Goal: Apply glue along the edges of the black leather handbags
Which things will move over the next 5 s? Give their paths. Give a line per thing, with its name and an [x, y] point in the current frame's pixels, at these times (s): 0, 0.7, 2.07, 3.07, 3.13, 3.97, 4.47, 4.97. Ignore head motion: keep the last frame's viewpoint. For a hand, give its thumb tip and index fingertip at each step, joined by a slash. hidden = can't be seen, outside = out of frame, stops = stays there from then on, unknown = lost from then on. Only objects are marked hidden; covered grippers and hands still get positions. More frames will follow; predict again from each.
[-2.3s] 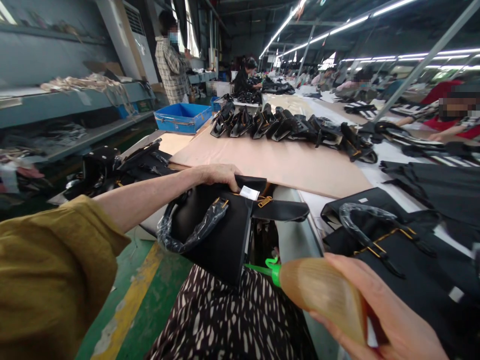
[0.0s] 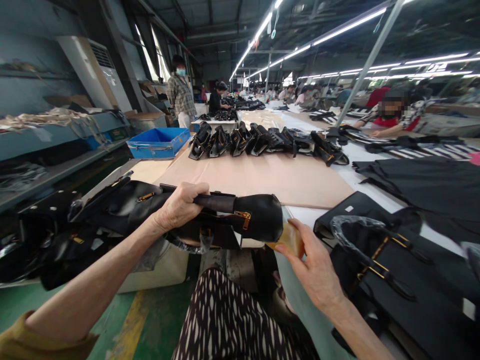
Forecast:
glue bottle with green nozzle: [287, 238] [290, 251] [288, 258] [287, 279] [287, 277] [288, 282] [285, 295] [285, 295]
black leather handbag: [214, 219] [214, 224] [182, 257] [181, 273] [180, 273] [179, 273] [179, 271] [180, 268]
left hand: [199, 203]/[206, 204] [193, 214]/[204, 212] [156, 306]/[152, 319] [148, 335]/[145, 343] [146, 335]/[145, 342] [145, 337]/[145, 338] unknown
right hand: [282, 241]/[286, 221] [284, 253]/[287, 232] [289, 262]/[292, 239] [289, 279]/[293, 253] [290, 279]/[293, 253] [288, 284]/[292, 257] [286, 302]/[287, 270] [285, 299]/[286, 265]

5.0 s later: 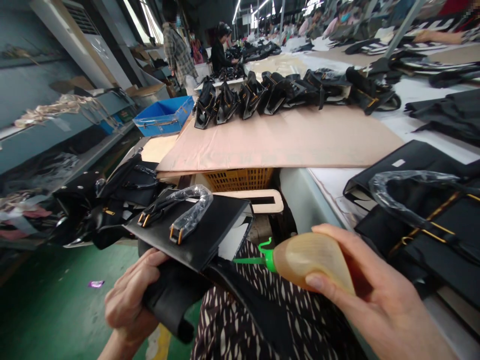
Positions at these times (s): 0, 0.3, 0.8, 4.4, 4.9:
glue bottle with green nozzle: [311, 263] [307, 236] [298, 213] hidden hidden
black leather handbag: [193, 235] [184, 220] [184, 204] [403, 128] [432, 124]
left hand: [162, 273]/[160, 281] [159, 228]/[155, 239] [161, 195]/[156, 206] [387, 92]/[378, 98] [408, 84]/[395, 88]
right hand: [312, 268]/[313, 232] [308, 240]/[310, 212] [305, 209]/[305, 190] unknown

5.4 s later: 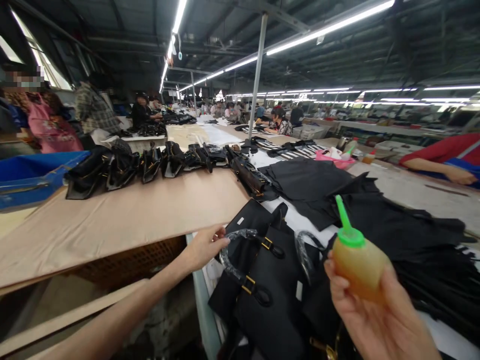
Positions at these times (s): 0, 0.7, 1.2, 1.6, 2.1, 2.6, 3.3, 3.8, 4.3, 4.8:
glue bottle with green nozzle: [360, 265] [391, 332] [421, 337] [425, 333] [327, 288] [224, 232] [123, 226] [94, 245] [112, 250] [24, 256]
black leather handbag: [259, 275] [267, 282] [259, 292] [217, 302] [133, 351] [55, 330] outside outside hidden hidden
left hand: [227, 243]/[228, 242] [277, 273]/[261, 260] [262, 246]/[257, 249] [198, 253]/[212, 237] outside outside unknown
right hand: [373, 272]/[355, 254] [415, 354]/[393, 309] [461, 359]/[408, 302] [436, 335]/[395, 300] [342, 283]/[304, 271] [229, 232]/[206, 228] [146, 214]/[94, 217] [110, 230]/[72, 226] [125, 247]/[82, 244] [63, 235]/outside

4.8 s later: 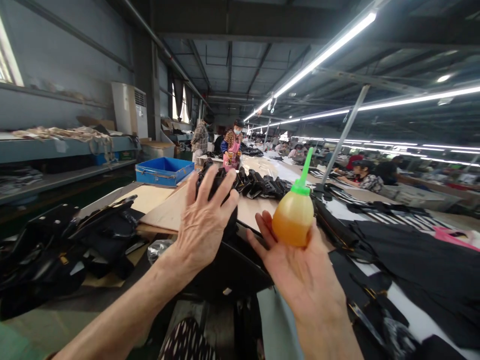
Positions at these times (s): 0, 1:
black leather handbag: [229, 260] [218, 267]
left hand: [225, 207]/[237, 194] [216, 233]/[226, 228]

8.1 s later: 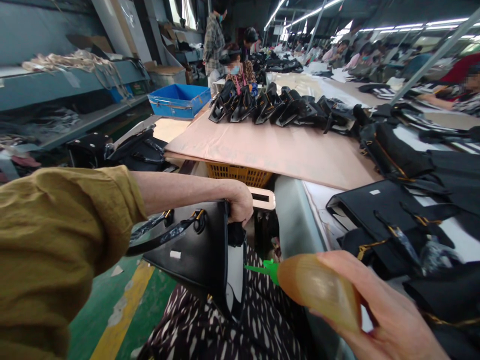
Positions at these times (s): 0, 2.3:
glue bottle with green nozzle: [315, 288] [303, 222]
black leather handbag: [197, 252] [226, 195]
left hand: [228, 220]/[237, 232] [232, 180]/[232, 181]
right hand: [327, 298]/[316, 267] [309, 222]/[312, 214]

